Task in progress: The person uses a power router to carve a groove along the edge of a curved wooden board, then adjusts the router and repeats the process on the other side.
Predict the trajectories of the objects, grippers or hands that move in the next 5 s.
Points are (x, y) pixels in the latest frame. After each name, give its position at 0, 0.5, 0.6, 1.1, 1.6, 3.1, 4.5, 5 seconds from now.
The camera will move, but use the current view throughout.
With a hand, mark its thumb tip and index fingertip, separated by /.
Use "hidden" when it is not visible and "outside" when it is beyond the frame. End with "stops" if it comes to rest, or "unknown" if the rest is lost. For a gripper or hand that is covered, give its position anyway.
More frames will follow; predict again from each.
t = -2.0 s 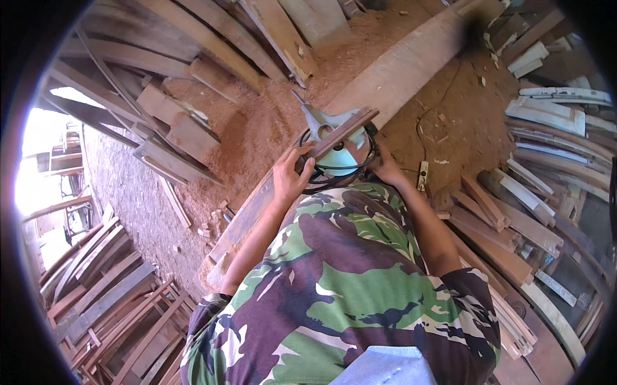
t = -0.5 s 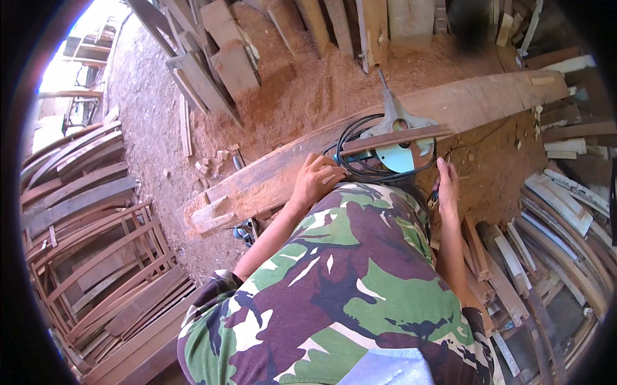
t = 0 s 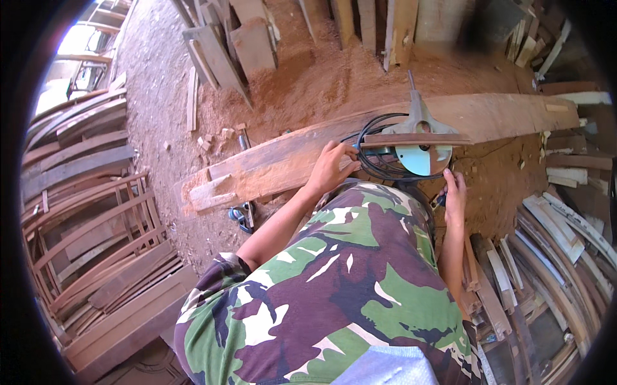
teal router with coiled cord and wooden fence: (416, 144) (418, 149) (422, 154) (425, 155) (376, 166) (250, 281) (247, 273) (247, 273)
left hand: (358, 167)/(353, 153) (357, 151)/(361, 133) (359, 146)/(362, 137) (376, 171)/(379, 154) (365, 225)/(358, 209) (248, 282)/(260, 284) (263, 263)/(263, 263) (310, 246)/(308, 244)
right hand: (447, 170)/(444, 175) (440, 193)/(437, 198) (437, 199)/(434, 203) (438, 172)/(431, 168) (400, 163)/(392, 156) (208, 200)/(197, 184) (209, 199)/(199, 190) (403, 205)/(404, 203)

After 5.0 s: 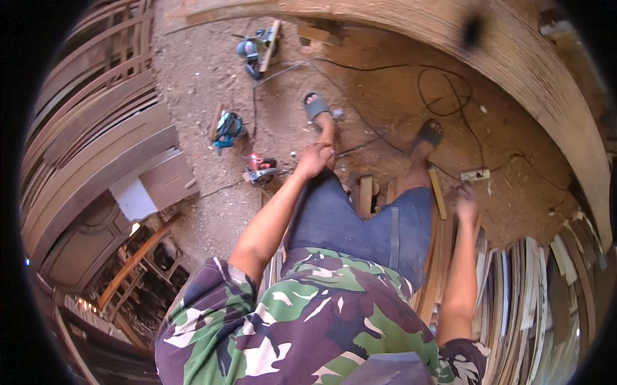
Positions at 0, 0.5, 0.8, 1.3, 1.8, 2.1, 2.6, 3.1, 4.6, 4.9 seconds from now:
curved wooden board with white patches: hidden hidden hidden (384, 308) (384, 308) (384, 308) (384, 308) (384, 308) outside outside
left hand: (331, 152)/(327, 144) (291, 155)/(287, 149) (266, 138)/(269, 129) (416, 207)/(418, 207) (413, 233)/(415, 229) (422, 224)/(426, 222) (450, 197)/(451, 195) (408, 252)/(409, 255) unknown
right hand: (458, 190)/(458, 187) (411, 184)/(415, 175) (446, 151)/(448, 138) outside (374, 8)/outside outside outside (357, 38)/(326, 15) (434, 254)/(381, 236) (488, 313)/(479, 295)

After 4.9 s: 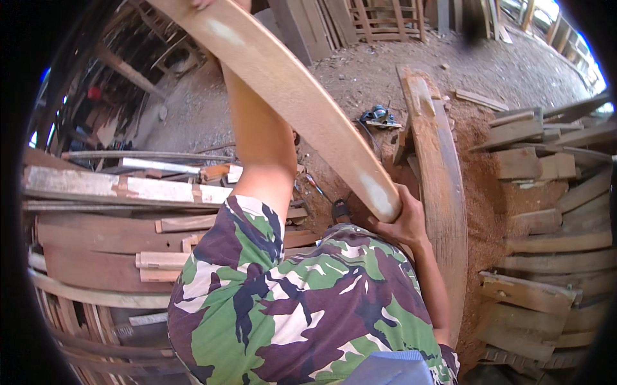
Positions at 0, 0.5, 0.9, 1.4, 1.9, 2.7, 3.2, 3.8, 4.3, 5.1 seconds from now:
curved wooden board with white patches: (294, 101) (432, 179) (455, 218) (462, 215) (476, 242) (476, 242) (476, 242) (476, 242) hidden hidden
pale wooden board with orange-stained edge: (162, 275) (162, 275) (162, 275) (162, 275) (162, 275) (162, 275) (162, 275) (162, 275) (177, 288) (173, 273)
dark pencil: hidden hidden hidden hidden hidden (477, 250) (466, 267) (378, 226) (235, 243) (240, 247)
left hand: outside (412, 144)/(423, 162) (453, 205)/(449, 204) (365, 199)/(357, 187) (328, 221)/(324, 211) (317, 228)/(315, 219) (316, 237)/(313, 229) (280, 261)/(272, 260) (153, 261)/(144, 265) (154, 274)/(146, 274)
right hand: (374, 220)/(389, 187) (422, 301)/(439, 288) (439, 325)/(457, 313) (451, 301)/(472, 293) (457, 368)/(479, 351) (474, 244)/(472, 245) (462, 261)/(462, 263) (371, 225)/(365, 225) (230, 246)/(233, 247) (236, 249)/(236, 250)

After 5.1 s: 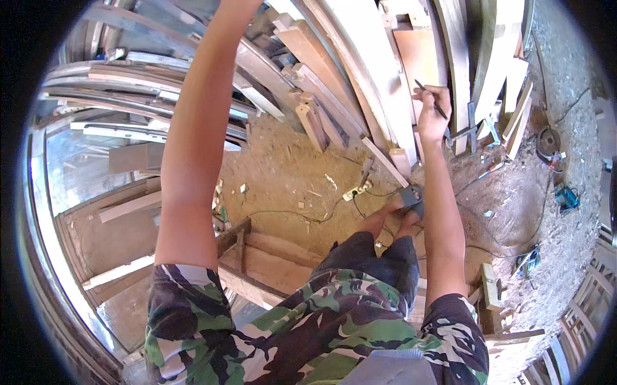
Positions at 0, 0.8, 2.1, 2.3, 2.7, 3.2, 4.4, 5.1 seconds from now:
pale wooden board with orange-stained edge: (342, 67) (270, 101) (272, 106) (306, 82) (342, 53) (361, 56) stops
dark pencil: (431, 100) (383, 68) (398, 107) (427, 125) hidden hidden hidden hidden
left hand: outside (185, 86)/(158, 70) (179, 88)/(152, 77) (209, 33)/(186, 19) outside (414, 25)/outside (456, 265)/(440, 263) (475, 179)/(456, 176)
right hand: (427, 91)/(424, 90) (373, 60)/(373, 56) (389, 93)/(387, 92) (417, 118)/(416, 117) unknown

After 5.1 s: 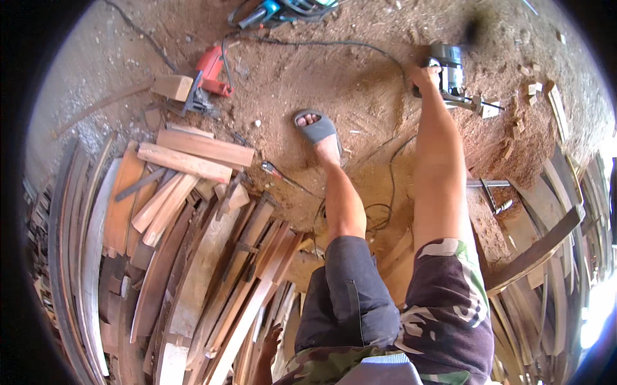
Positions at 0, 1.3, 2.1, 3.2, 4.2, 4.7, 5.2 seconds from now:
silver router with black handle: (445, 75) outside (402, 366) (475, 321) (481, 317) stops
curved wooden board with white patches: hidden (432, 372) (428, 330) (449, 314) stops
left hand: (278, 330)/(281, 324) (304, 288)/(298, 282) (418, 300)/(429, 299) (452, 302)/(462, 303) (467, 302)/(474, 303) stops
right hand: (413, 67)/(434, 70) (408, 383)/(418, 379) (393, 367)/(395, 365) (456, 322)/(461, 320) (461, 312)/(467, 311) stops

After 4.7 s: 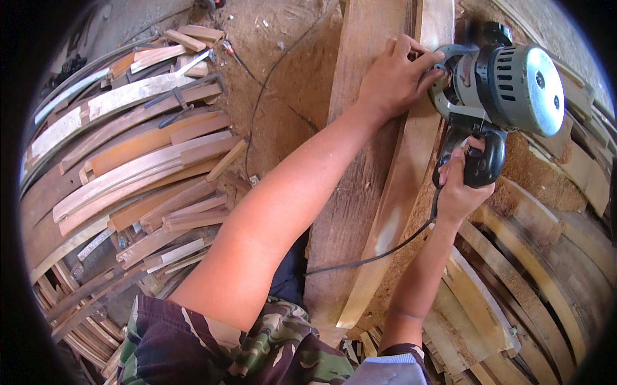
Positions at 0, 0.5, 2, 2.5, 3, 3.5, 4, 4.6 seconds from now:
silver router with black handle: (501, 93) (507, 91) (494, 92) (493, 96) (482, 213) (460, 262) (451, 240) (447, 237)
curved wooden board with white patches: (413, 159) (413, 159) (413, 159) (413, 159) (418, 113) (421, 101) (434, 98) (415, 111)
left hand: (437, 75)/(441, 59) (435, 74)/(441, 57) (432, 73)/(437, 56) (430, 73)/(433, 55) (440, 37)/outside (442, 22)/outside (448, 18)/outside (436, 10)/outside
right hand: (457, 150)/(468, 138) (454, 150)/(467, 140) (446, 154)/(460, 142) (443, 152)/(457, 141) (435, 252)/(450, 246) (424, 292)/(433, 288) (413, 276)/(425, 272) (411, 270)/(422, 266)

